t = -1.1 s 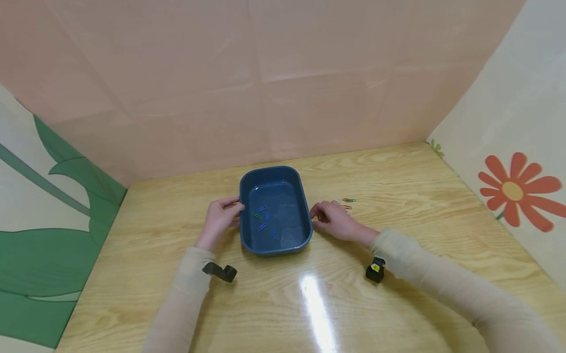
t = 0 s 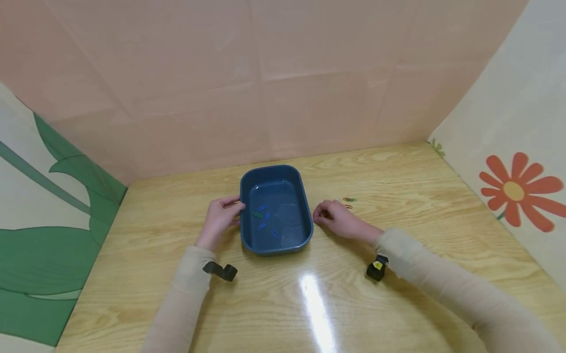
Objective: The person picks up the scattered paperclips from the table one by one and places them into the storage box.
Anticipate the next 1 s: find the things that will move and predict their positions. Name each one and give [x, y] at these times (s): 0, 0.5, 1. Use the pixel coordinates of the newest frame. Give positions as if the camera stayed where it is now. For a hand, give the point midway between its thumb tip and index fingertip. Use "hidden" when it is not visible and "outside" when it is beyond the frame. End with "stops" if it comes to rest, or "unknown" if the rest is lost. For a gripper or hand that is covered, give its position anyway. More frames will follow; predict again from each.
pink paperclip: hidden [322, 203] [308, 187]
right hand: [325, 220] [332, 201] [319, 182]

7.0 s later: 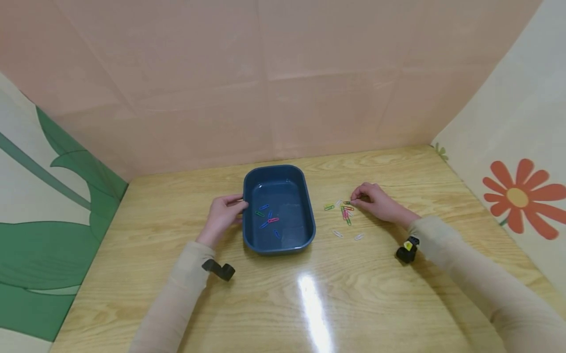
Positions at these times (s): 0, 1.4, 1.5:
dark green paperclip: [348, 202] [295, 180] [286, 184]
right hand: [363, 202] [309, 179] [300, 183]

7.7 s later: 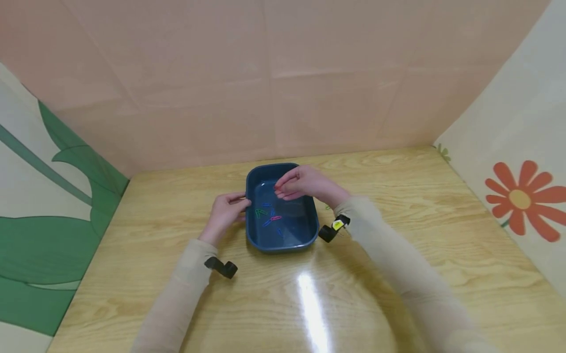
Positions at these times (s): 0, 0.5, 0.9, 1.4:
red paperclip: [277, 189] [270, 204] [267, 214] [267, 214]
right hand: [288, 190] [280, 201] [281, 197] [294, 179]

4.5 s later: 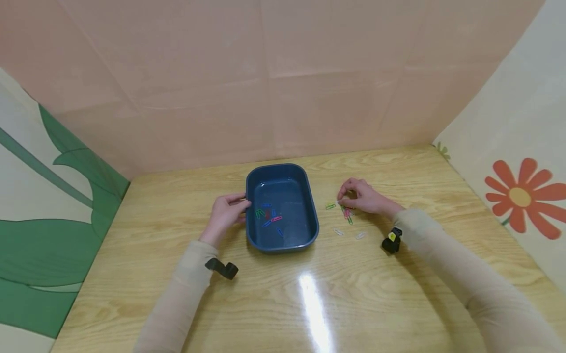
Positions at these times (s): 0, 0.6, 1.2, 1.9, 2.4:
white paperclip: [339, 202] [339, 202] [334, 186] [287, 180] [271, 206]
right hand: [350, 201] [350, 199] [345, 185] [300, 179] [283, 189]

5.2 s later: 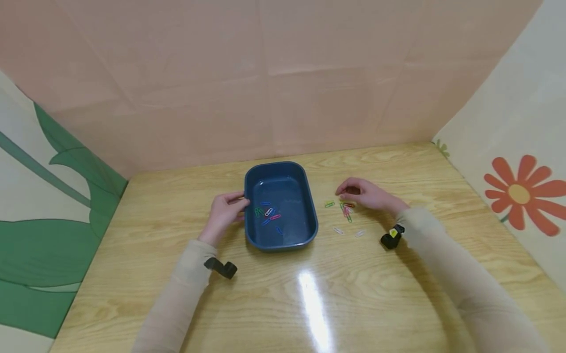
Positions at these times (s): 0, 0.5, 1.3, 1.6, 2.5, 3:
yellow paperclip: [341, 205] [341, 205] [342, 203] [342, 203] [337, 181] [288, 174]
right hand: [350, 194] [351, 197] [353, 199] [353, 199] [346, 178] [300, 172]

